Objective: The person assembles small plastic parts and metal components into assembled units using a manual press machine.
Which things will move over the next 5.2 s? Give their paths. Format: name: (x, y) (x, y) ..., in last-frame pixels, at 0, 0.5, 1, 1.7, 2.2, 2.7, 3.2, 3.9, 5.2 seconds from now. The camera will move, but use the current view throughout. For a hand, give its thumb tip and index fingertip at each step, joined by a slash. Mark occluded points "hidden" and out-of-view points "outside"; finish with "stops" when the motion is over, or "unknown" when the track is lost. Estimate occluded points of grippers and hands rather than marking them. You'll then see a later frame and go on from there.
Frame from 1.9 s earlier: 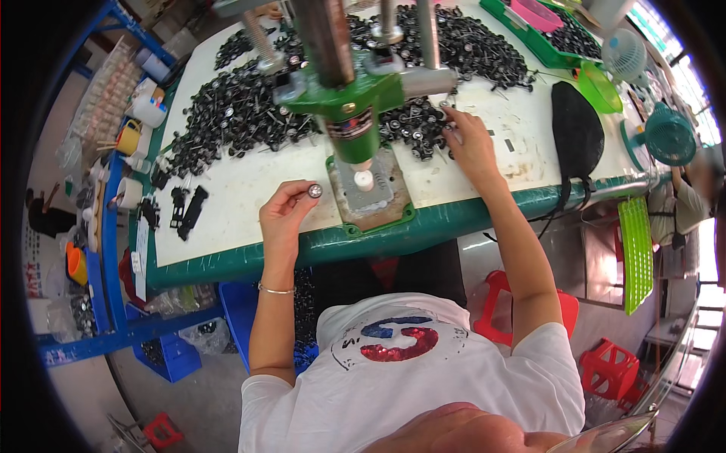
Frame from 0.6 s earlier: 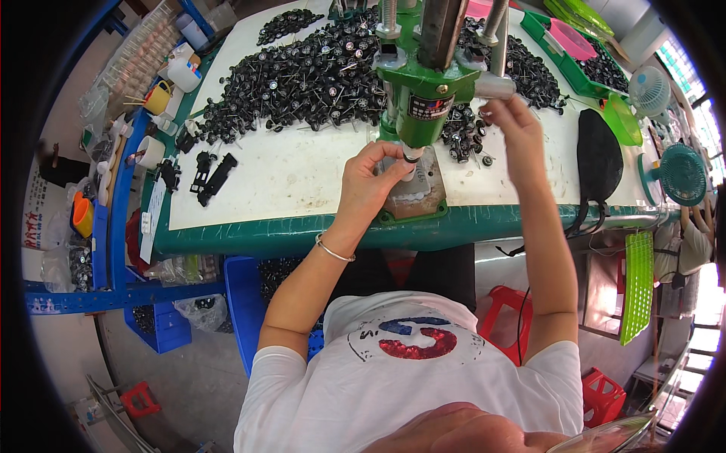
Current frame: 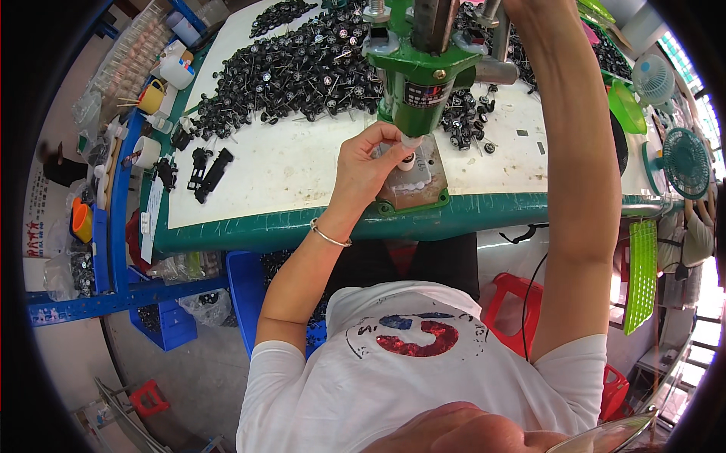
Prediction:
metal press lever: (501, 28) (529, 51) (536, 50) (498, 27) (498, 27) (498, 27) (498, 27) (498, 27) (535, 65)
black toy wheel with axle: (406, 145) (406, 148) (399, 141) (363, 163) (400, 182) (397, 185) (353, 164) hidden hidden
black toy wheel with axle: hidden hidden hidden hidden (484, 130) (407, 174) (366, 154) (404, 151) (409, 141)
small black toy wheel: hidden hidden hidden hidden hidden (498, 152) (450, 149) (406, 162) (406, 162)
left hand: (413, 145)/(406, 142) (411, 148)/(405, 145) (408, 151)/(405, 135) (393, 165)/(392, 160) (431, 190)/(431, 186) (422, 183)/(418, 163) (381, 160)/(375, 129) (403, 161)/(406, 153) (412, 154)/(412, 141)

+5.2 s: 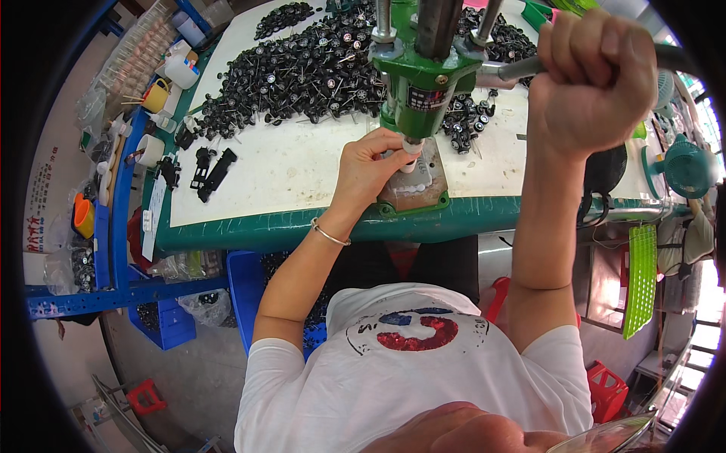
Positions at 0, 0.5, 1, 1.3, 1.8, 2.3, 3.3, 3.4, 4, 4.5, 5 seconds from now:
metal press lever: (528, 68) (516, 40) (500, 35) stops
black toy wheel with axle: (411, 144) (391, 134) (381, 208) (411, 188) (415, 188) (408, 192) (395, 200) (392, 203) (351, 187) (356, 164) (382, 154)
black toy wheel with axle: hidden hidden hidden hidden hidden (429, 168) (427, 189) (426, 194) (378, 167) (384, 145) (412, 147)
small black toy wheel: hidden hidden hidden hidden hidden (452, 158) (442, 158) (432, 158) (451, 124) (407, 157) (408, 162)
left hand: (413, 156)/(414, 143) (396, 145)/(393, 128) (403, 164)/(411, 169) (441, 195)/(444, 194) (447, 189)/(447, 190) (430, 176)/(426, 188) (426, 204)/(428, 204) (425, 209)/(425, 208) (385, 187)/(385, 183) (388, 159)/(389, 152) (412, 156)/(411, 150)
right hand: (650, 44)/(614, 48) outside (474, 148)/(479, 147) (474, 148)/(482, 147) (468, 153)/(471, 146) (459, 165)/(454, 150) (443, 168)/(435, 150) (435, 171)/(428, 151) (452, 135)/(453, 119) (413, 166)/(406, 147) (516, 72)/(501, 60)

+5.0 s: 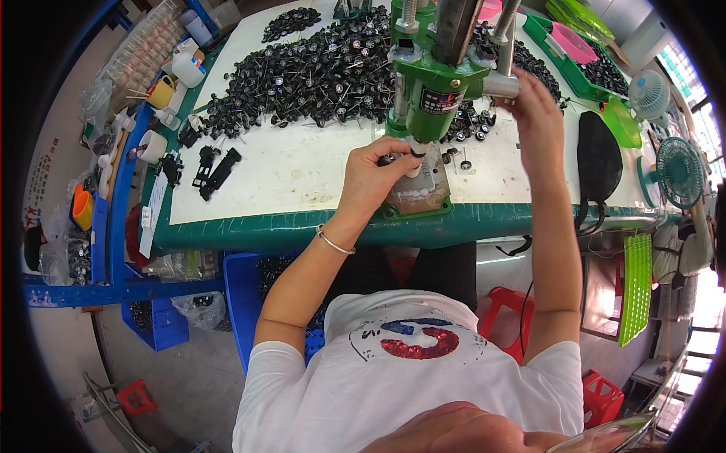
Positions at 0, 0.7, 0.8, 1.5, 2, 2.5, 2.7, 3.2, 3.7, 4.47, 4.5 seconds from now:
metal press lever: (507, 36) (502, 51) (507, 53) (531, 76) (504, 49) (508, 43) stops
black toy wheel with axle: (387, 159) (384, 155) (386, 155) (386, 159) (355, 177) hidden hidden hidden hidden hidden hidden
black toy wheel with axle: (416, 153) (413, 152) (417, 152) (415, 154) (355, 142) hidden hidden hidden hidden hidden hidden
black toy wheel with axle: hidden hidden hidden hidden (463, 164) (463, 164) (463, 164) hidden hidden (398, 143) (397, 143)
small black toy wheel: hidden hidden hidden hidden hidden hidden hidden hidden (451, 149) (412, 164) (412, 164)
left hand: (417, 161)/(416, 156) (418, 156)/(417, 152) (417, 156)/(417, 152) (414, 161)/(414, 151) (366, 148)/(365, 144) (253, 263)/(251, 250) (327, 240)/(328, 228) (463, 182)/(467, 174) (460, 215)/(461, 206) (397, 155)/(398, 146) (398, 155)/(399, 146)
right hand: (518, 82)/(504, 70) outside outside (642, 66)/(600, 69) outside (476, 147)/(472, 137) (466, 146)/(463, 136) (478, 158)/(477, 150) (452, 158)/(446, 142) (416, 172)/(412, 152) (416, 172)/(412, 153)

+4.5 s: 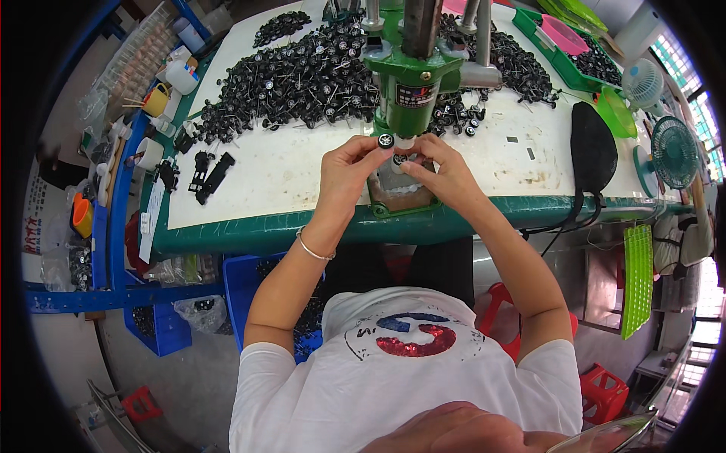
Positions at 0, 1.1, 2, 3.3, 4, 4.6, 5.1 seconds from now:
metal press lever: (483, 29) (483, 29) (497, 43) (504, 72) (486, 36) stops
black toy wheel with axle: (386, 140) (404, 150) (404, 150) (398, 152) (349, 151) (382, 184) (335, 175)
small black toy wheel: (399, 161) (399, 164) (402, 162) (402, 162) (360, 174) hidden hidden
left hand: (387, 152)/(388, 144) (405, 153)/(406, 145) (405, 155)/(404, 149) (402, 159)/(400, 151) (364, 155)/(363, 148) (411, 191)/(407, 186) (363, 163)/(361, 153)
right hand: (406, 169)/(401, 150) (411, 166)/(410, 143) outside (628, 84)/(600, 82) (495, 71)/(488, 67) (450, 152)/(457, 149) (378, 198)/(379, 183)

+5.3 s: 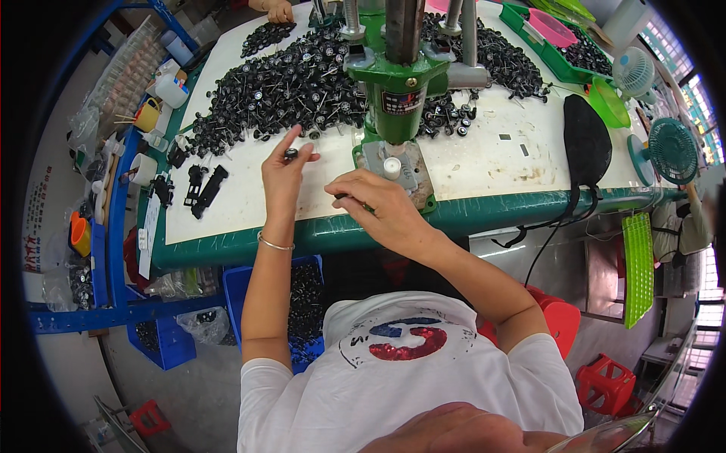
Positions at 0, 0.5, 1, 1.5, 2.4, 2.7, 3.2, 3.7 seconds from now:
black toy wheel with axle: (290, 154) (283, 177) (322, 201) (271, 172) (317, 202) (319, 188) (325, 194) (350, 173)
black toy wheel with axle: hidden (350, 194) (353, 199) (295, 167) (347, 188) (345, 172) (355, 174) (384, 155)
small black toy wheel: hidden hidden hidden hidden (471, 163) (456, 146) (393, 165) (393, 165)
left hand: (313, 147)/(305, 133) (302, 160)/(307, 152) (349, 202)/(356, 193) (297, 172)/(303, 168) (349, 195)/(352, 189) (349, 180)/(350, 175) (358, 186)/(360, 178) (383, 168)/(384, 161)
right hand: (346, 204)/(337, 191) (358, 201)/(345, 182) (368, 213)/(350, 180) (460, 122)/(457, 110) (471, 170)/(473, 156) (456, 155)/(457, 142) (395, 173)/(395, 157) (404, 170)/(408, 136)

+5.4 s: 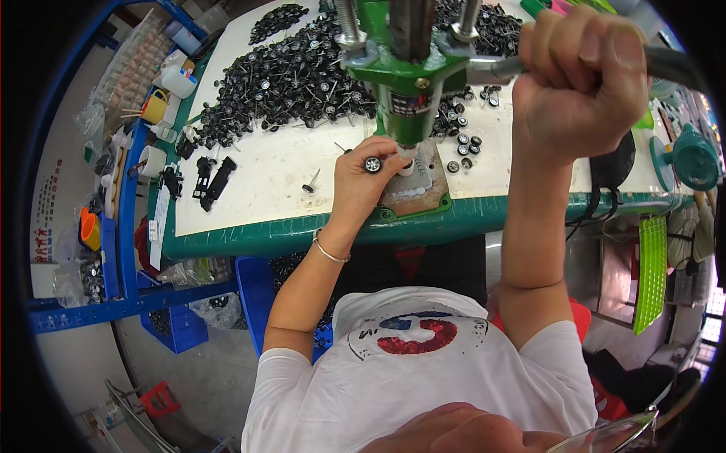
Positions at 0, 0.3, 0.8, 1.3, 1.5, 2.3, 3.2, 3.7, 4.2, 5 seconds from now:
metal press lever: (516, 66) (502, 58) (496, 23) (496, 23) (496, 23) (496, 23) (506, 34) (517, 61) (511, 44) (488, 22)
black toy wheel with axle: (372, 164) (386, 165) (278, 180) (316, 187) (316, 179) (379, 160) (378, 155) (376, 160) (384, 156) (338, 152)
black toy wheel with axle: (309, 187) (309, 187) (309, 187) (332, 189) (334, 175) (402, 157) (400, 155) (402, 154) (399, 156) hidden
small black toy wheel: (453, 166) (453, 166) (453, 166) (452, 158) (456, 149) hidden (406, 165) (406, 165) hidden hidden
left hand: (406, 160)/(405, 152) (414, 160)/(409, 142) (302, 173)/(303, 157) (327, 181)/(331, 174) (339, 175)/(339, 169) (412, 158)/(411, 151) (411, 153)/(408, 145) (409, 158)/(406, 146) (414, 157)/(409, 135) (341, 152)/(348, 150)
right hand: (630, 22)/(599, 62) outside/(574, 7) (524, 20)/(503, 22) (457, 166)/(457, 154) (459, 155)/(461, 144) (448, 145)/(448, 116) unknown

